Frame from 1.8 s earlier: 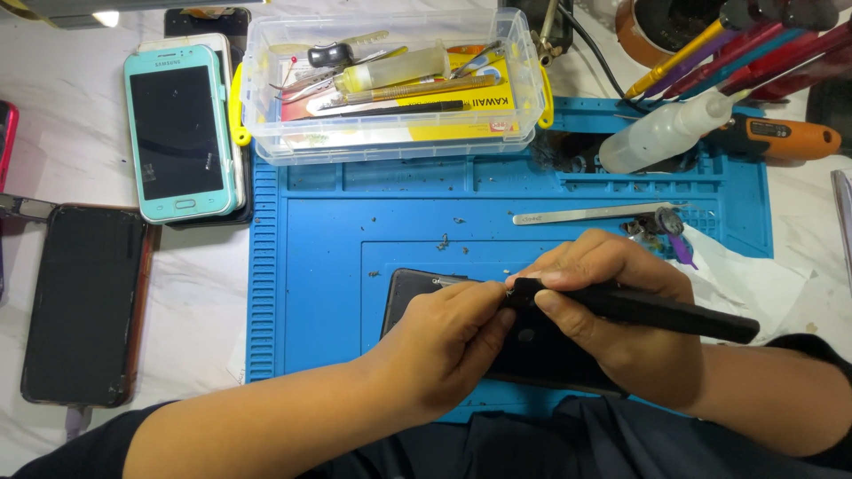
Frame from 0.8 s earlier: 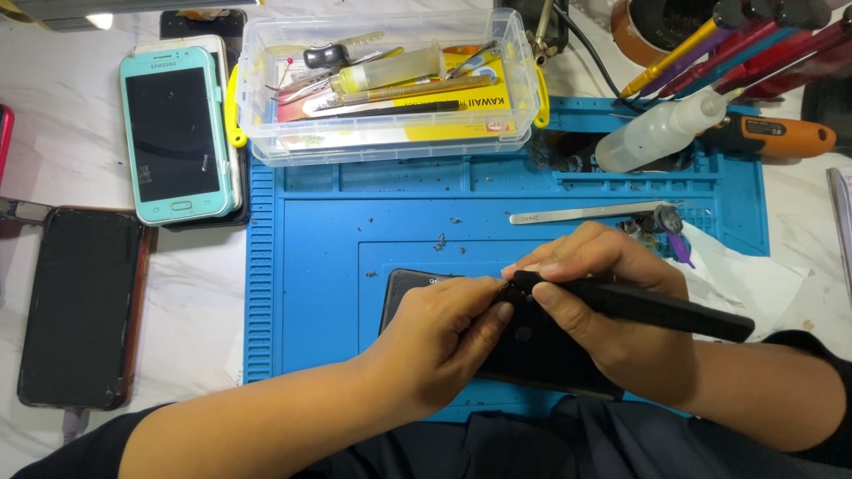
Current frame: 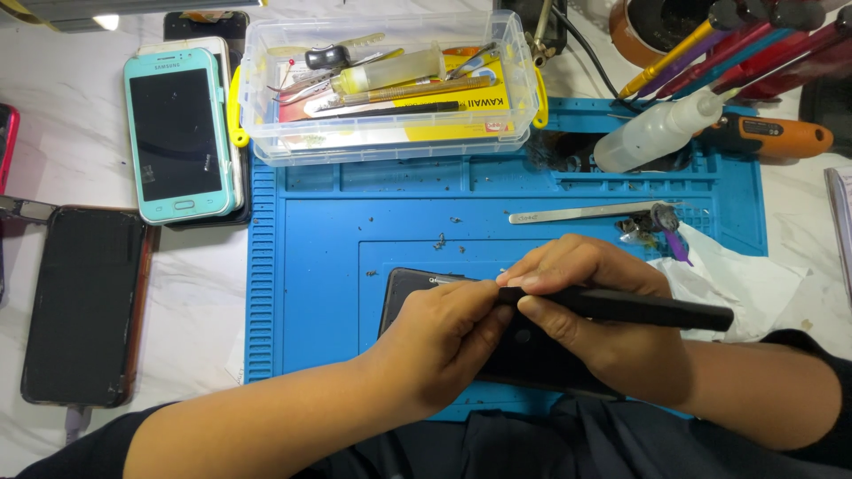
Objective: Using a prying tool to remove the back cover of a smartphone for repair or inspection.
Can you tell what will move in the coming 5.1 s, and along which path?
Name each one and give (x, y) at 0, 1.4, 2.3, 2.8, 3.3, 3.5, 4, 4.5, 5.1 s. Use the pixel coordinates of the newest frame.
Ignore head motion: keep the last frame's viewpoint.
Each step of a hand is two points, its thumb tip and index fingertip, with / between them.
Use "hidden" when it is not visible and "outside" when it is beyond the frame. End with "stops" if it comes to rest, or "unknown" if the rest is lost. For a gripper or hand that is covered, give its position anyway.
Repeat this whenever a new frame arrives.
black-handled prying knife: (620, 307) (625, 296) (624, 295) (612, 287) (630, 280) (625, 284) (656, 286) (656, 320) (643, 374)
black smartphone back cover: (541, 350) (537, 346) (538, 347) (539, 348) (542, 341) (540, 343) (547, 341) (544, 334) (526, 334)
left hand: (504, 314)/(492, 330) (503, 306)/(478, 329) (502, 308)/(481, 327) (500, 309)/(473, 331) (505, 303)/(483, 326) (503, 304)/(480, 328) (503, 302)/(477, 325) (504, 297)/(516, 273) (476, 274)/(498, 287)
right hand: (527, 305)/(532, 294) (531, 291)/(542, 280) (530, 293)/(540, 282) (522, 295)/(526, 284) (538, 275)/(549, 267) (530, 285)/(541, 274) (554, 283)/(562, 270) (553, 314)/(551, 303) (548, 343)/(539, 331)

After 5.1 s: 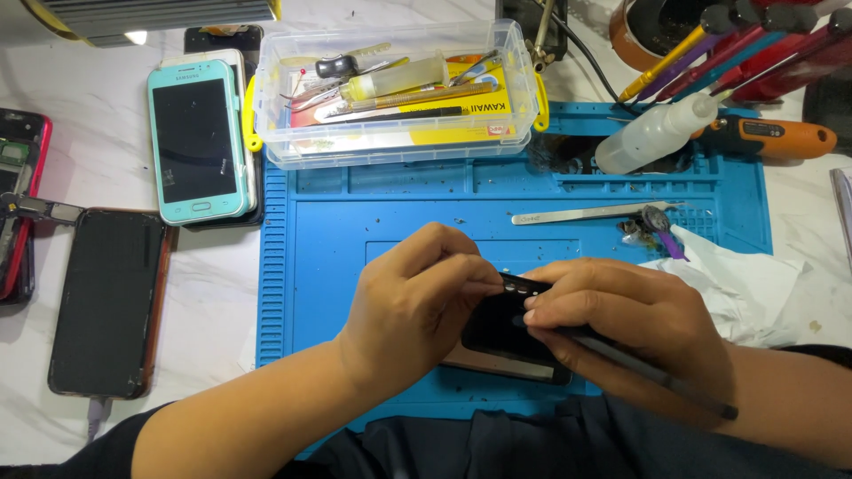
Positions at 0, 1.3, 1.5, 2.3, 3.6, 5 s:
black-handled prying knife: (634, 365) (634, 321) (634, 309) (655, 304) (655, 285) (681, 275)
black smartphone back cover: (522, 327) (525, 320) (527, 322) (528, 302) (544, 313) (505, 323)
left hand: (473, 270)/(495, 282) (480, 271)/(491, 268) (472, 255)/(478, 269) (478, 263)/(483, 235) (505, 306)/(482, 257) (509, 330)/(525, 292)
right hand: (543, 336)/(534, 325) (539, 309)/(534, 293) (539, 305)/(532, 285) (547, 290)/(548, 274) (555, 294)/(554, 270) (567, 284)/(583, 256)

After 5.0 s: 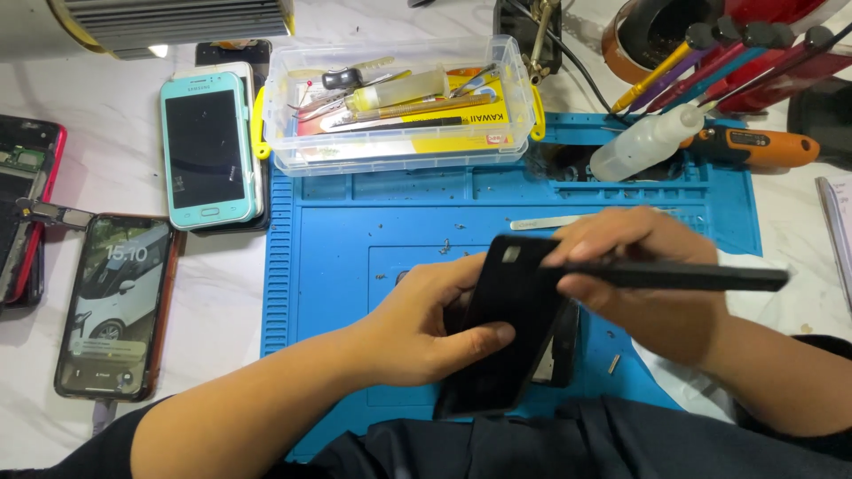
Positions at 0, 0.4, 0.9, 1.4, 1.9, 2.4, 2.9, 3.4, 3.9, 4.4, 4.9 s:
black-handled prying knife: (668, 275) (691, 238) (666, 241) (667, 248) (656, 245) (652, 244) (659, 245) (649, 242) (660, 249) (656, 260) (647, 261)
left hand: (507, 330)/(522, 294) (485, 281)/(499, 283) (487, 283)/(490, 290) (487, 287)/(477, 296) (486, 287)/(473, 296) (486, 285)/(473, 298) (487, 283)/(476, 296) stops
right hand: (562, 286)/(576, 258) (593, 227)/(604, 209) (567, 240)/(575, 220) (571, 243)/(583, 231) (562, 243)/(569, 232) (560, 245)/(563, 234) (567, 237)/(576, 227) (557, 245)/(563, 231) (565, 243)/(573, 232) (562, 242)/(570, 239) (550, 250)/(559, 246)

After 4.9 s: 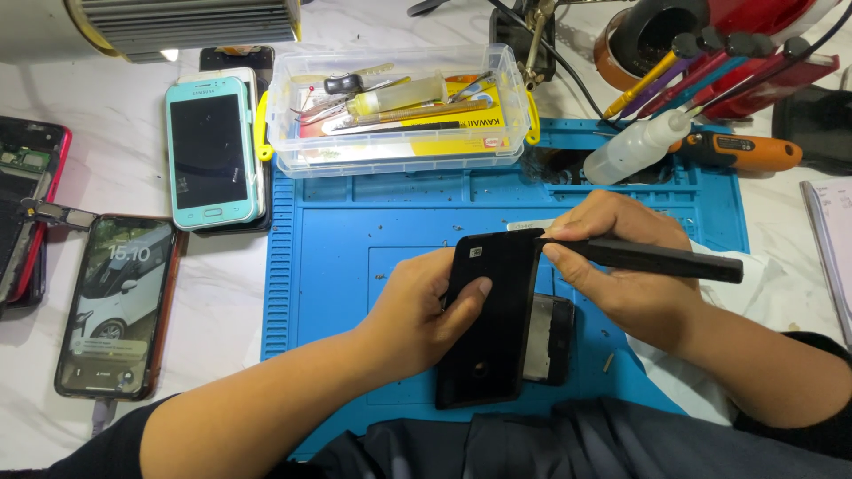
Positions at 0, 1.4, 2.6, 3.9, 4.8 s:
right hand: (546, 248)/(555, 244) (548, 255)/(552, 245) (547, 262)/(552, 252) (559, 262)/(564, 249) (545, 267)/(554, 257)

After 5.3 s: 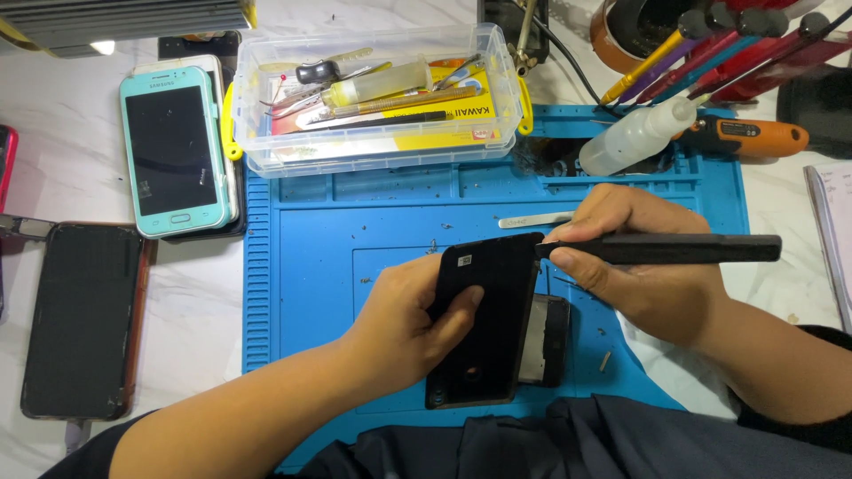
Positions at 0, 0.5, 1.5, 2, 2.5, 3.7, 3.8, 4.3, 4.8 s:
black-handled prying knife: (655, 249) (635, 268) (625, 273) (621, 276) (665, 246) (602, 330) (600, 330) (597, 346) (606, 326)
black smartphone back cover: (482, 319) (480, 322) (480, 321) (485, 316) (485, 318) (470, 314) (471, 316) (473, 311) (472, 306)
left hand: (472, 289)/(471, 299) (473, 291)/(468, 300) (470, 284)/(468, 294) (474, 284)/(479, 291) (475, 286)/(486, 286) (479, 292)/(481, 274) (479, 295)/(481, 277) (476, 293)/(474, 286) (475, 291)/(472, 278)
right hand: (558, 256)/(559, 241) (534, 269)/(547, 261) (530, 267)/(541, 263) (532, 288)/(534, 281) (564, 250)/(570, 238) (575, 257)/(538, 262) (576, 253)/(540, 266) (568, 285)/(552, 285) (568, 277)/(556, 272)

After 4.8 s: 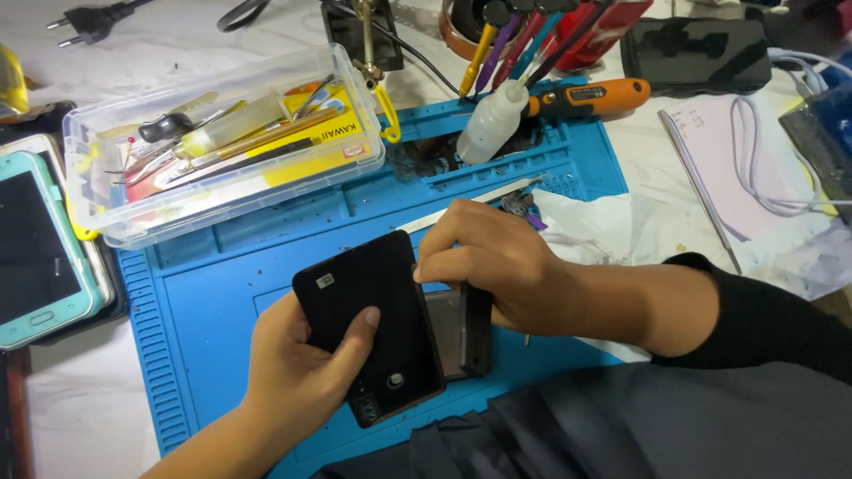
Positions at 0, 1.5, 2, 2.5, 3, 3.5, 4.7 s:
black-handled prying knife: (475, 317) (468, 318) (459, 326) (461, 358) (458, 315) (463, 302) (452, 332)
black smartphone back cover: (371, 325) (375, 328) (383, 334) (347, 298) (360, 313) (361, 316) (338, 305)
left hand: (369, 310)/(367, 297) (378, 319)/(374, 300) (381, 322)/(372, 311) (344, 293)/(327, 288) (364, 310)/(354, 292) (356, 303)/(353, 283) (334, 297)/(327, 285)
right hand: (432, 278)/(419, 277) (423, 283)/(414, 265) (441, 255)/(434, 280) (420, 308)/(429, 326) (414, 304)/(403, 258) (410, 289)/(396, 260) (406, 335)/(434, 305)

